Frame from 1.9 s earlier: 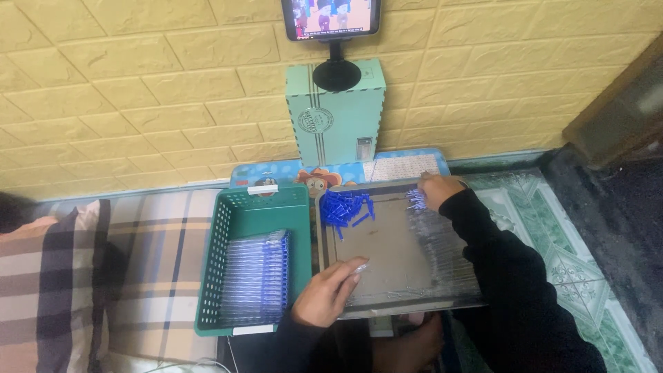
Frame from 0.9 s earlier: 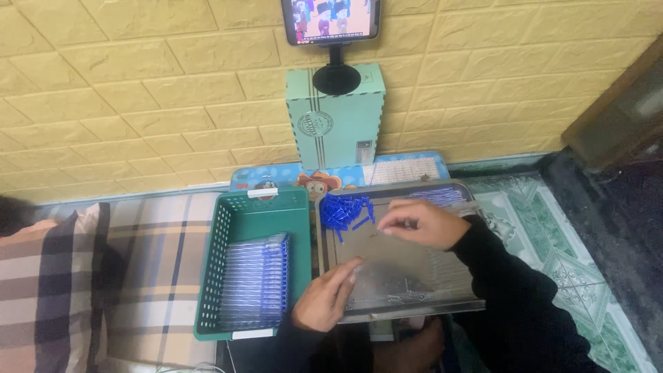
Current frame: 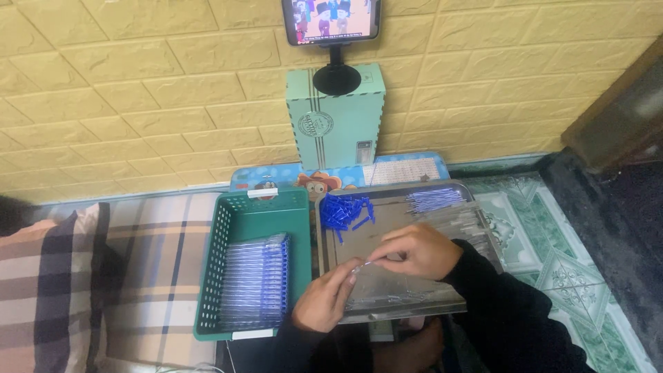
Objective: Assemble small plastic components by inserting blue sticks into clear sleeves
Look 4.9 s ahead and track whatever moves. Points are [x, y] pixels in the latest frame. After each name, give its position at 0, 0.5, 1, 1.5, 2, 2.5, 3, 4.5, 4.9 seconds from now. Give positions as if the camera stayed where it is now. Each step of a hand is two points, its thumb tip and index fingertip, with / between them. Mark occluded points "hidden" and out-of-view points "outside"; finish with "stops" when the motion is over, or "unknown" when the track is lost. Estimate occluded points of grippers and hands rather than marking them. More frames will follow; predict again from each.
blue plastic pen plunger: hidden hidden hidden hidden hidden hidden [377, 209] [372, 254] [374, 254]
right hand: [384, 264]/[374, 261] [389, 262]/[369, 253] [380, 258]/[365, 244] [380, 222]/[372, 211] [379, 218]/[377, 202] [378, 225]/[377, 201] [380, 225]/[377, 202] [380, 260]/[378, 245] [380, 260]/[381, 245]

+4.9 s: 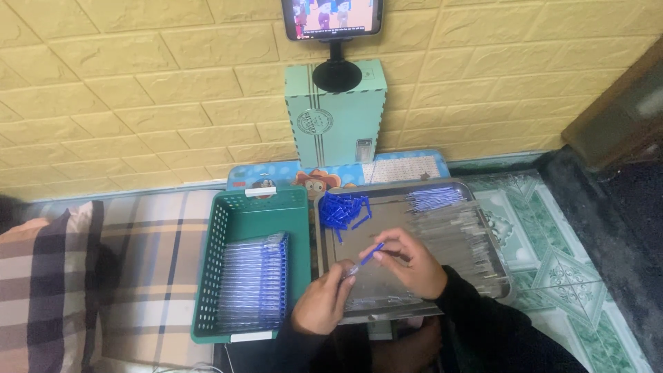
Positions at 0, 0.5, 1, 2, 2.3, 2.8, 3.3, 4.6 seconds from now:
clear pen barrel: [349, 273] [348, 274] [347, 277] [346, 277] [346, 278] [259, 296] [262, 283] hidden
blue plastic pen plunger: [372, 253] [368, 259] [358, 270] [363, 268] [366, 269] [276, 294] [278, 283] hidden
left hand: [351, 283]/[351, 267] [351, 285]/[351, 269] [352, 286]/[352, 270] [349, 285]/[350, 272] [344, 288]/[348, 274] [247, 317]/[255, 298] [249, 300]/[259, 280] [255, 262]/[255, 250]
right hand: [378, 259]/[378, 244] [373, 266]/[372, 250] [366, 276]/[355, 260] [378, 269]/[367, 254] [383, 279]/[373, 256] [426, 261]/[418, 240] [439, 258]/[428, 242] [448, 261]/[440, 244]

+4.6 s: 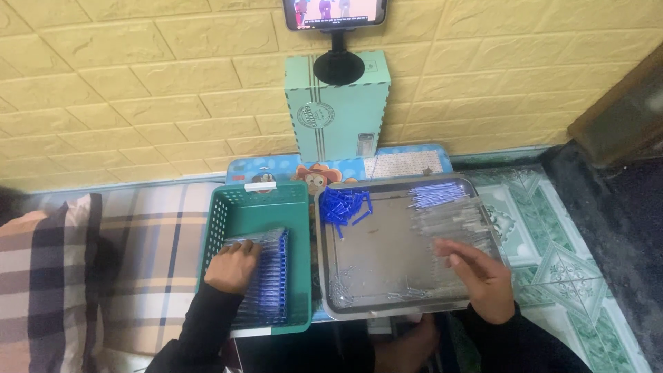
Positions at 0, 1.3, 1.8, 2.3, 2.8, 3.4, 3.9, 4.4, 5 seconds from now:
clear pen barrel: hidden hidden hidden hidden [465, 209] [338, 264] [331, 266] stops
left hand: [252, 260]/[253, 247] [406, 289]/[409, 271] [471, 234]/[464, 222] [467, 230]/[463, 224] [462, 232]/[457, 220] [337, 272]/[340, 259] stops
right hand: [452, 263]/[444, 246] [483, 246]/[479, 224] [489, 242]/[487, 221] [486, 241]/[482, 222] [476, 241]/[471, 229] [379, 292]/[367, 272] [371, 305]/[368, 297] [390, 302]/[381, 300] [392, 299]/[382, 297]

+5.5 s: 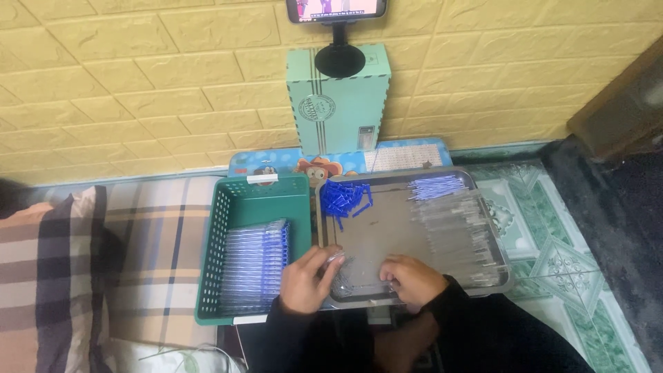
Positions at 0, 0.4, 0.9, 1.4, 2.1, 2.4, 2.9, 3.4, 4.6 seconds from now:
small metal spring: hidden [385, 276] [375, 260] [348, 259] [341, 259] hidden hidden hidden hidden
right hand: [396, 283]/[388, 281] [395, 282]/[385, 274] [380, 266]/[373, 263] [355, 259]/[356, 250] [349, 270]/[344, 249] [386, 245]/[380, 213] [432, 179]/[428, 167] [436, 178]/[430, 175] [407, 203]/[403, 199]

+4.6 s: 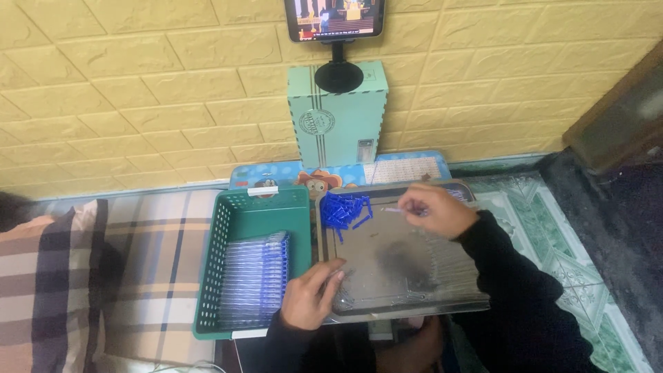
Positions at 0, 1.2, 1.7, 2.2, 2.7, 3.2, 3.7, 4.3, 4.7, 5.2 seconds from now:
thin blue ink refill: [399, 210] [364, 263] [369, 261] [365, 259] hidden hidden hidden hidden hidden hidden
right hand: [407, 217]/[403, 213] [372, 268]/[364, 264] [373, 267]/[356, 248] [370, 264]/[358, 238] [373, 242]/[361, 225] [380, 218]/[371, 205] [373, 217]/[369, 210] [375, 215]/[374, 212] [382, 211]/[378, 203] [377, 212]/[365, 194]

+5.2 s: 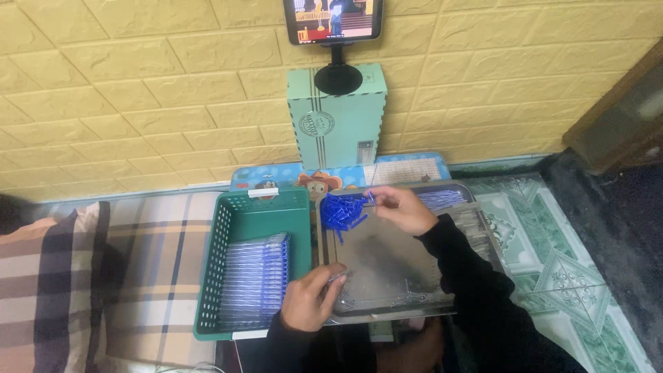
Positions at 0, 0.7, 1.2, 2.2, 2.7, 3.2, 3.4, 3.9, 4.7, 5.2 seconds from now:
clear pen barrel: [337, 277] [332, 277] [331, 276] [330, 278] [330, 277] [329, 278] [327, 279] [327, 274] [254, 254] [254, 247]
blue plastic pen plunger: [371, 200] [359, 247] [354, 262] [349, 270] [339, 273] [337, 275] [338, 275] [347, 268] [273, 249] [274, 243]
left hand: [341, 281]/[342, 271] [337, 281]/[338, 265] [336, 283]/[336, 266] [337, 284]/[337, 267] [336, 283]/[336, 263] [338, 284]/[337, 263] [337, 284]/[338, 263] [329, 283]/[329, 267] [249, 265]/[253, 257] [248, 267]/[255, 251]
right hand: [377, 212]/[365, 194] [357, 252]/[355, 248] [350, 270]/[350, 265] [342, 278]/[344, 273] [342, 276]/[340, 265] [343, 273]/[342, 268] [347, 269]/[345, 266] [362, 266]/[361, 265] [419, 259]/[415, 247] [423, 263]/[422, 251]

